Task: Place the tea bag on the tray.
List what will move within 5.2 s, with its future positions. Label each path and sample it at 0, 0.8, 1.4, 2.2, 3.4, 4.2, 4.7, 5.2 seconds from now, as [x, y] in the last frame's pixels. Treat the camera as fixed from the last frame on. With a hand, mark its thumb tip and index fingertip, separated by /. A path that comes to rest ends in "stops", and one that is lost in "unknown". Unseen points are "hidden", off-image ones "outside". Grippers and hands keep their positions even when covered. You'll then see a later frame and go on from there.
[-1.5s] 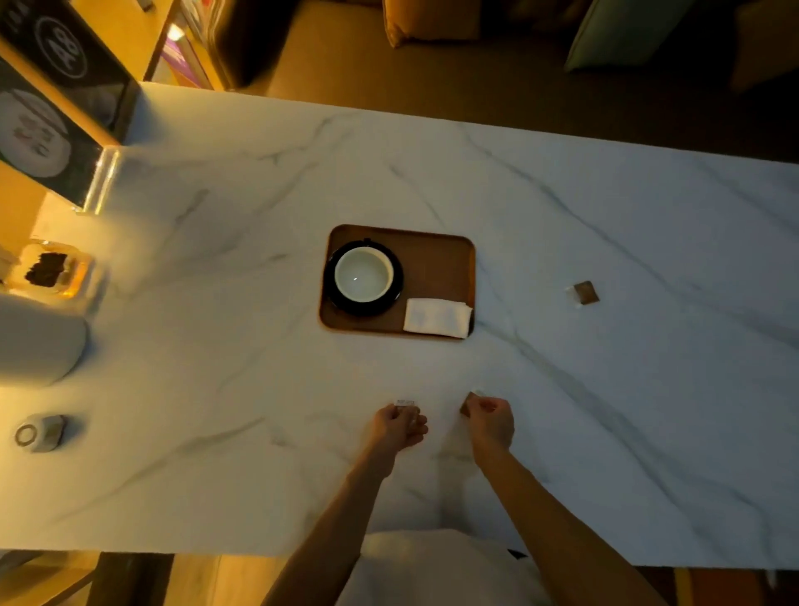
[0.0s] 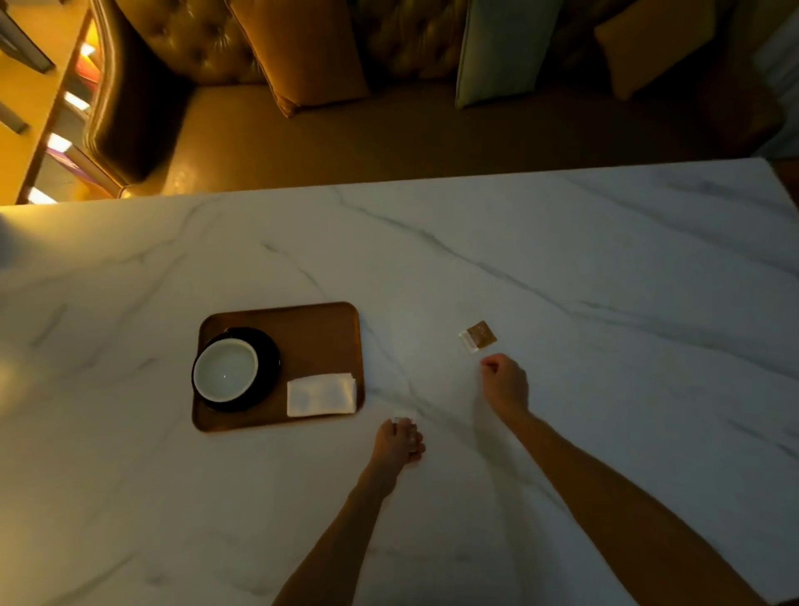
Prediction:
brown and white tea bag: [478, 336] [480, 359] [419, 418] [425, 394] [425, 404] [397, 462] [368, 473] [342, 386]
brown and white tea bag: [401, 424] [394, 415] [406, 408] hidden hidden hidden hidden hidden
left hand: [406, 422]/[415, 432] [397, 417]/[405, 424] [412, 409]/[422, 412] [413, 401]/[412, 377] [410, 404]/[414, 405] [371, 468]/[379, 471] [332, 484]/[340, 486] [316, 386]/[323, 389]
right hand: [487, 366]/[483, 367] [482, 355]/[485, 355] [413, 415]/[422, 409] [438, 394]/[433, 387] [441, 403]/[438, 386] [420, 467]/[413, 436] [380, 473]/[374, 444] [358, 379]/[353, 375]

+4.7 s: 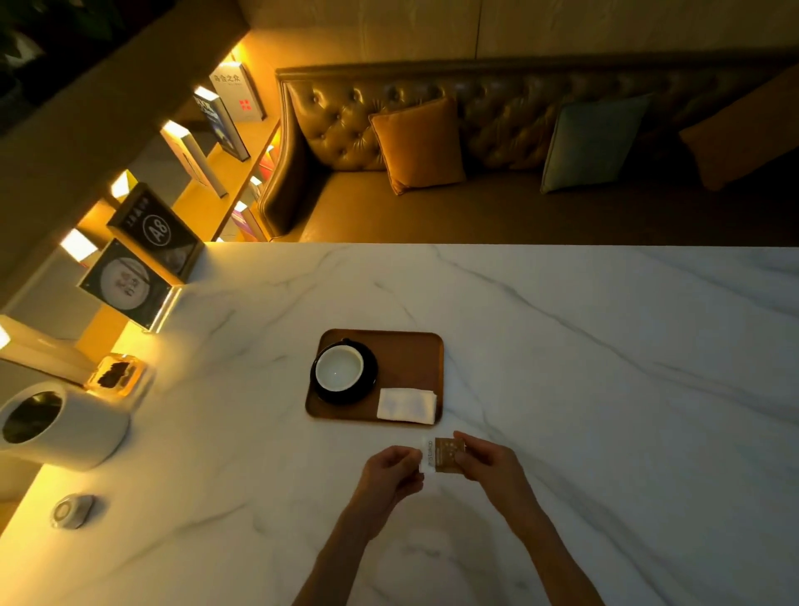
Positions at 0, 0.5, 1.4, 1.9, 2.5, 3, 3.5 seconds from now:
brown and white tea bag: [447, 455] [428, 391] [415, 362] stops
left hand: [419, 456]/[424, 460] [408, 387]/[412, 391] [401, 366]/[403, 361] stops
right hand: [458, 454]/[454, 432] [443, 387]/[438, 384] [427, 371]/[436, 353] [425, 373]/[430, 354] [424, 376]/[429, 354] [417, 378]/[422, 357] [424, 376]/[424, 356]

